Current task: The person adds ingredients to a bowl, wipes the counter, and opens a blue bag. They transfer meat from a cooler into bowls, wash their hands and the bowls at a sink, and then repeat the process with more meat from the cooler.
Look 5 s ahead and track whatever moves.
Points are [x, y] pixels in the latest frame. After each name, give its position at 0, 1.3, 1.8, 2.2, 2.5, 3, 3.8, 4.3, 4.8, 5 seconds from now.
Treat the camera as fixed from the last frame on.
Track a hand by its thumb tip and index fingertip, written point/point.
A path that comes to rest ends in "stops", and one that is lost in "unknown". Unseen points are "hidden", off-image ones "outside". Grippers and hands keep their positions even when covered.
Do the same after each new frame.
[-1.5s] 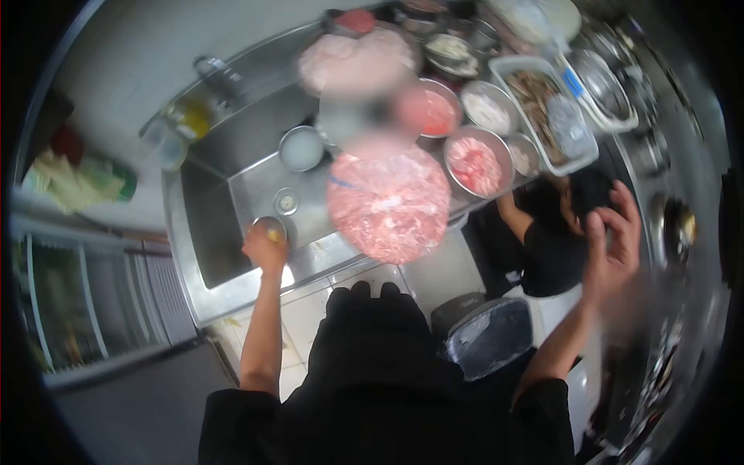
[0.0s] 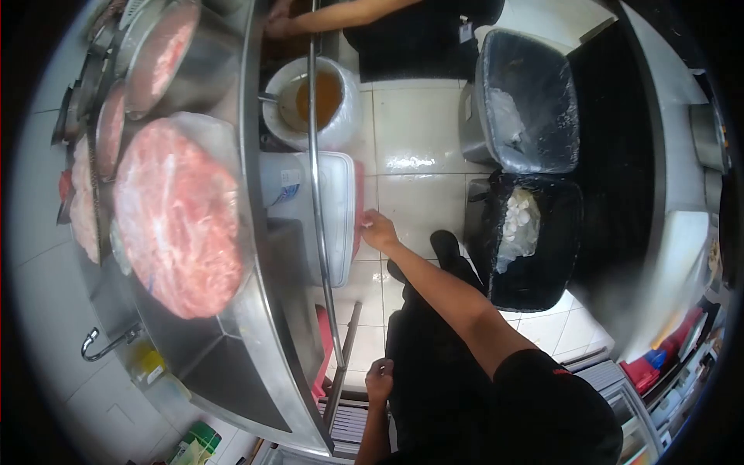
white cooler with hinged lid: [312, 219] [316, 216] [337, 217] [400, 217] [413, 219] [413, 219] [412, 212] [409, 211] [406, 205] [405, 205]
translucent plastic jug: [279, 183] [272, 183] [270, 175] [282, 178] [319, 185] [334, 180] [353, 166] hidden hidden hidden
left hand: [390, 359]/[385, 357] [240, 175]/[228, 190] [235, 174]/[227, 189] [268, 161]/[254, 172] [300, 168]/[291, 176] [321, 186]/[316, 183] [403, 268]/[380, 243] [330, 251]/[310, 237] stops
right hand: [354, 227]/[363, 214] [340, 212]/[343, 203] [370, 226]/[369, 219] [445, 210]/[440, 204] [459, 208]/[456, 201] [453, 218]/[459, 209] [418, 242]/[403, 237] [397, 257]/[413, 246] [395, 232]/[414, 230] [403, 234]/[411, 230]

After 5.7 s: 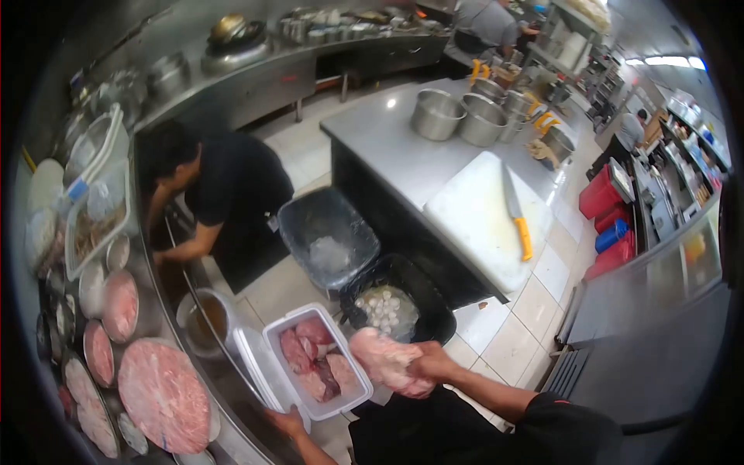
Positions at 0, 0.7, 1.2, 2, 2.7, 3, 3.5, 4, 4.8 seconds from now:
clear plastic bag of raw meat: [389, 362] [587, 221] [599, 226] [593, 227] [573, 204] [566, 202] [519, 241] [510, 246] [499, 260]
yellow-handled knife: [517, 213] [517, 213] [535, 186] [537, 195] [524, 176] stops
large steel bowl: [481, 120] [481, 120] [481, 120] [481, 120] [486, 122] [497, 155] [483, 170] stops
left hand: [291, 405]/[260, 404] [523, 237]/[504, 239] [545, 205]/[532, 205] [555, 207]/[544, 213] [494, 141]/[483, 133] [503, 182]/[499, 174] [524, 228]/[522, 209] [536, 242]/[523, 221] [502, 272]/[503, 266]
right hand: [408, 364]/[400, 355] [585, 248]/[579, 237] [599, 255]/[599, 253] [598, 249]/[588, 239] [586, 213]/[573, 200] [585, 211]/[571, 200] [530, 247]/[526, 238] [532, 238]/[531, 224] [533, 246]/[533, 244]

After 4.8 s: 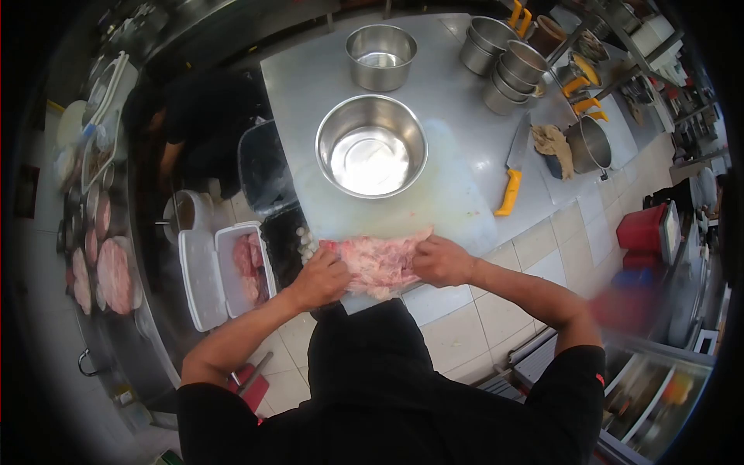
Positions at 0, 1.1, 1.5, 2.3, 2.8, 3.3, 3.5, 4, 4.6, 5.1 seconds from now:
clear plastic bag of raw meat: [378, 264] [378, 145] [394, 108] [292, 239] [311, 239] stops
clear plastic bag of pale raw meat: hidden hidden hidden [271, 286] [271, 286] [285, 284] [279, 280] [257, 287] [236, 301] [303, 293]
trash bin with black liner: [293, 246] [293, 246] [293, 246] [293, 246] [316, 254] [317, 256] [319, 253] [321, 255] [300, 249] [300, 249]
left hand: [344, 284]/[342, 279] [344, 154]/[338, 141] [366, 98]/[351, 99] [253, 271]/[244, 252] [256, 304]/[250, 302] [293, 297]/[285, 293] [283, 288]/[278, 293] [258, 298]/[259, 298] [225, 303]/[225, 293] [302, 308]/[292, 302]
right hand: [424, 274]/[425, 271] [388, 98]/[377, 109] [402, 66]/[379, 82] [272, 247]/[291, 224] [286, 306]/[300, 290] [293, 301]/[299, 298] [293, 300]/[301, 300] [294, 302]/[302, 292] [243, 313]/[232, 297] [335, 321]/[337, 310]

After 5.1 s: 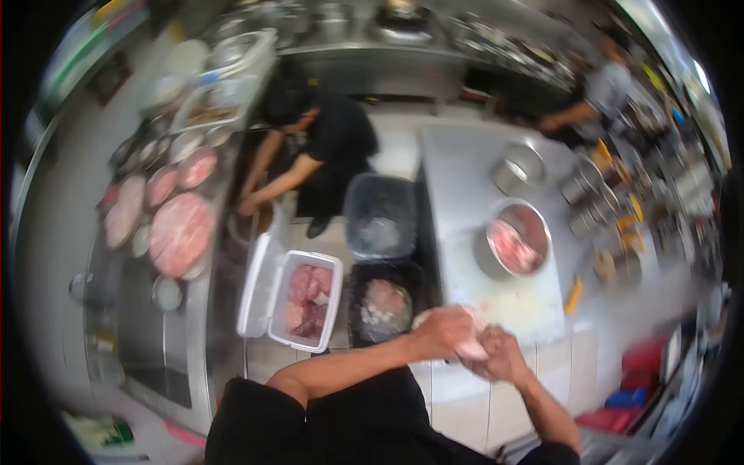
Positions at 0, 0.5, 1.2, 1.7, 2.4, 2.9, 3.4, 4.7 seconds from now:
clear plastic bag of pale raw meat: [456, 331] [476, 319] [494, 316] [492, 319] [498, 303] [486, 312] [513, 283] [522, 242]
left hand: [464, 341]/[463, 334] [484, 329]/[487, 324] [488, 328]/[499, 314] [480, 320]/[477, 314] [471, 318]/[473, 311] [450, 327]/[449, 315] [477, 276]/[479, 270] [513, 223]/[509, 220]
right hand: [468, 359]/[480, 349] [483, 340]/[490, 320] [515, 303]/[508, 313] [507, 302]/[498, 317] [489, 329]/[506, 331] [503, 352]/[513, 342] [544, 301]/[548, 290] [526, 252]/[543, 248]

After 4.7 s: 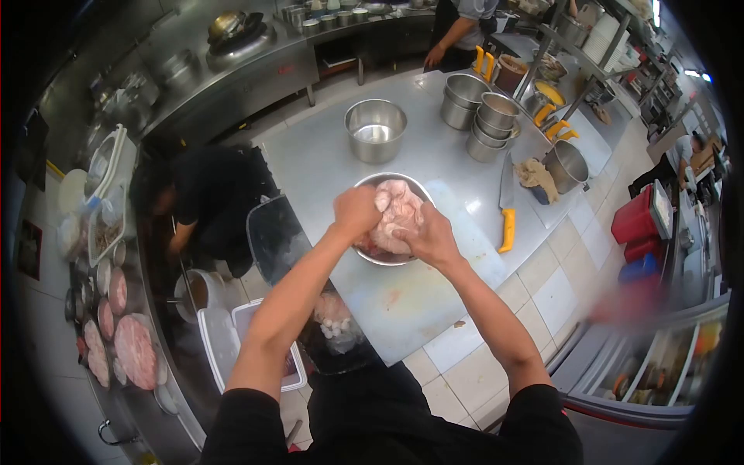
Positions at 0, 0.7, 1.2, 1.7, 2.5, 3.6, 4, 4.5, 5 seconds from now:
clear plastic bag of pale raw meat: [396, 215] [398, 219] [395, 219] [390, 221] [404, 225] [365, 207] [309, 276] [263, 370] hidden
left hand: [375, 201]/[370, 200] [386, 203]/[379, 197] [389, 235]/[372, 217] [386, 209]/[370, 189] [396, 235]/[388, 230] [334, 189]/[333, 192] [277, 282]/[277, 274] [191, 392]/[195, 398] [126, 435]/[136, 442]
right hand: [398, 229]/[419, 212] [411, 222]/[415, 206] [399, 199]/[397, 195] [399, 235]/[415, 216] [411, 211]/[421, 199] [383, 184]/[374, 187] [311, 267]/[313, 249] [248, 318]/[252, 315] [147, 413]/[149, 410]

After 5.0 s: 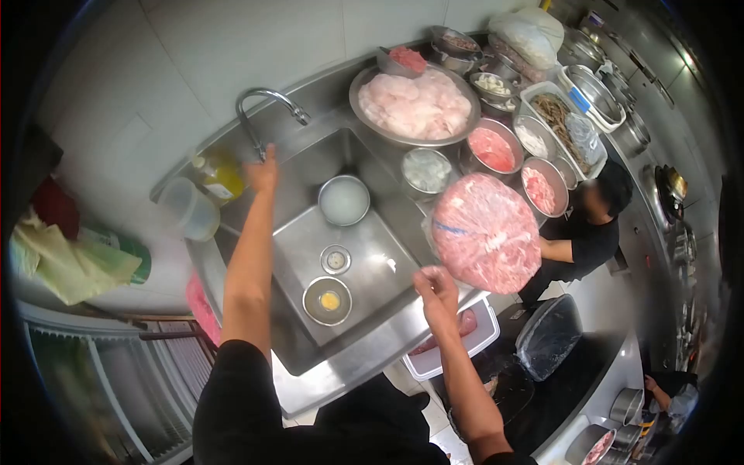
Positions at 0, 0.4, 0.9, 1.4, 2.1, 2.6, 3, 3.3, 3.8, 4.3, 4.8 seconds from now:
curved chrome faucet: [263, 102] [263, 102] [263, 102] [275, 101] [266, 119] [256, 128] [256, 128] [256, 128] [256, 128] hidden hidden
steel bowl of red and white meat: [543, 188] [543, 188] [543, 188] [543, 188] [543, 188] [543, 188] [543, 188] [543, 189] [568, 208] [563, 420] outside
left hand: [274, 143]/[265, 160] [259, 141]/[255, 151] [261, 148]/[257, 154] [336, 154]/[345, 157] [269, 160]/[278, 160] [250, 160]/[254, 158] [245, 163]/[245, 159] [256, 146]/[259, 141] [290, 226]/[292, 221] [546, 416]/[535, 406] outside
right hand: [416, 274]/[419, 274] [331, 142]/[329, 151] [321, 136]/[316, 146] [324, 136]/[330, 145] [312, 148]/[311, 152] [437, 234]/[443, 231] [522, 221]/[524, 222] [557, 207]/[562, 219] [582, 230]/[582, 232] [566, 441]/[567, 446] outside

